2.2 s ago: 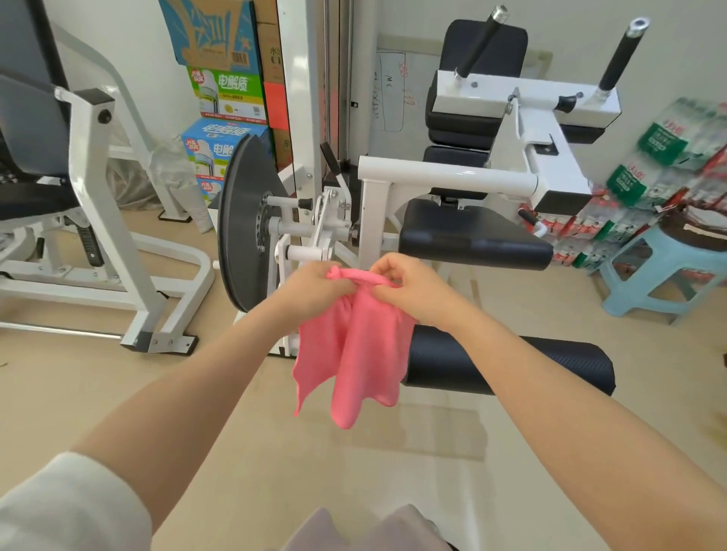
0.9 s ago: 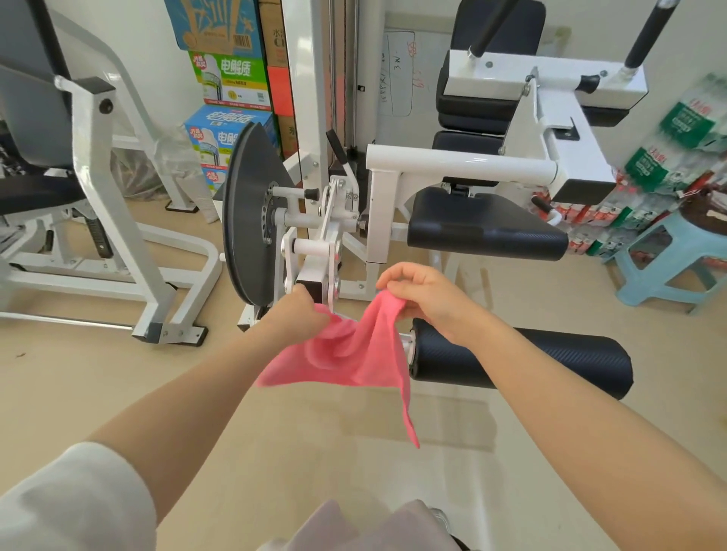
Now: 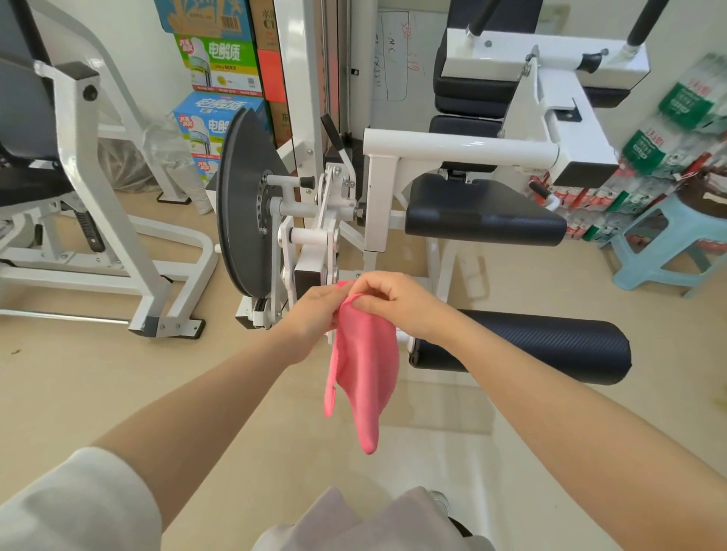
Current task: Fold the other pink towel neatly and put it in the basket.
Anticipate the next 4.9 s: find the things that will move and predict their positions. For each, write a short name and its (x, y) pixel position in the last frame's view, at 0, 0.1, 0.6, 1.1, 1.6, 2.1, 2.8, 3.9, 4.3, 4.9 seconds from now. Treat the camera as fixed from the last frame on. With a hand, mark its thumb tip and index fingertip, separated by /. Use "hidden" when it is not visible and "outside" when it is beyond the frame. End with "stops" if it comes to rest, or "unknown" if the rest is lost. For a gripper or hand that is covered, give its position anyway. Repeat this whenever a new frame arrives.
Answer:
pink towel: (365, 358) (371, 366) (371, 341) (363, 330) (406, 266) (429, 299) (389, 284) (464, 317) (465, 322) (452, 318)
left hand: (356, 283)/(367, 302) (356, 284)/(368, 304) (361, 278)/(379, 291) (275, 228)/(296, 248) (319, 228)/(339, 244) (331, 231)/(342, 249) (317, 240)/(334, 246) (406, 317)/(415, 330) (415, 323)/(419, 339) (398, 316)/(402, 320)
right hand: (349, 299)/(345, 304) (347, 304)/(348, 305) (351, 276)/(376, 278) (412, 298)/(421, 309) (495, 221)/(482, 214) (495, 257)/(509, 259) (454, 228)/(450, 230) (524, 321)/(538, 317) (519, 318)/(528, 315) (496, 298)/(499, 307)

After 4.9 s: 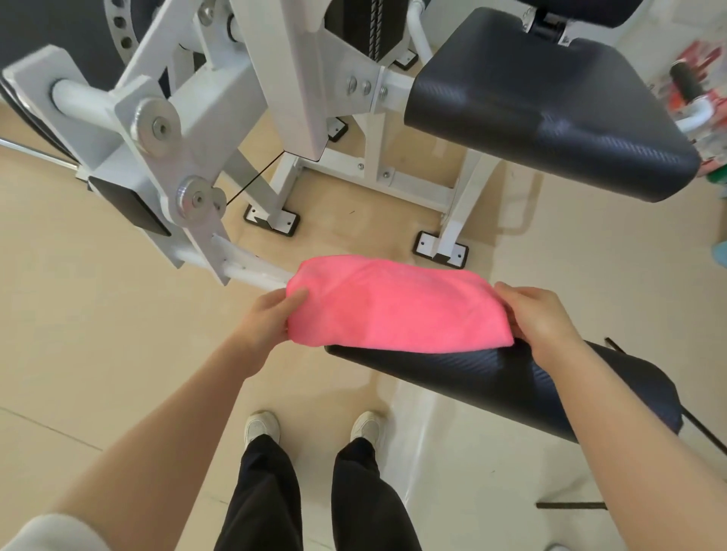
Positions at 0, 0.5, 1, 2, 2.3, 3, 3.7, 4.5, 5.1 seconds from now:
pink towel: (398, 304) (415, 331) (415, 331) (422, 330) (422, 324) (478, 343) (413, 331) stops
left hand: (305, 284)/(317, 287) (327, 331)/(333, 316) (316, 301)/(311, 321) (412, 337)/(425, 297) (432, 350)/(418, 312) (505, 359)/(493, 309) (393, 271)/(405, 294) (405, 316)/(431, 286) (370, 366)/(414, 278)
right hand: (489, 287)/(486, 304) (520, 341)/(511, 337) (518, 308)/(515, 319) (505, 317)/(522, 319) (508, 309)/(517, 313) (586, 337)/(579, 334) (431, 323)/(441, 277) (411, 346)/(442, 291) (446, 330)/(469, 335)

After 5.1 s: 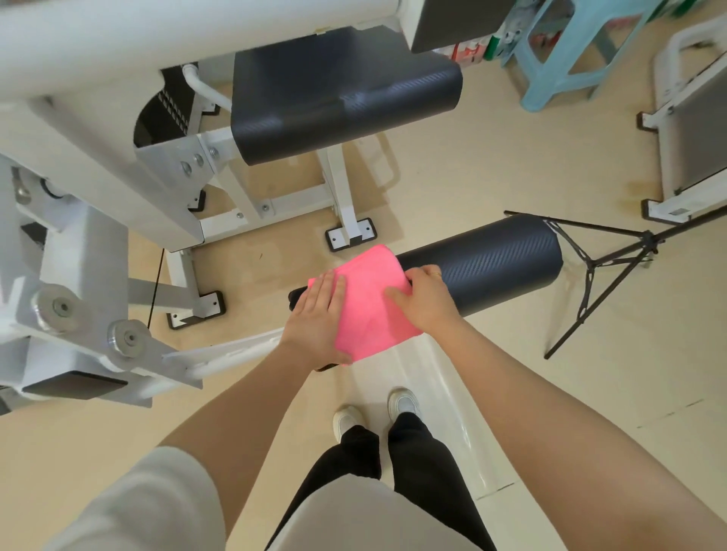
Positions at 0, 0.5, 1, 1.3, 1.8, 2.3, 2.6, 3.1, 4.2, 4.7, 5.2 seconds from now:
pink towel: (367, 304) (382, 321) (592, 339) outside outside outside outside outside outside outside outside
left hand: (355, 356)/(338, 273) (366, 328)/(354, 286) (564, 296)/(568, 309) outside outside outside outside outside outside outside outside
right hand: (385, 291)/(403, 282) (396, 303)/(395, 272) (659, 356)/(632, 318) outside outside outside outside outside outside outside outside

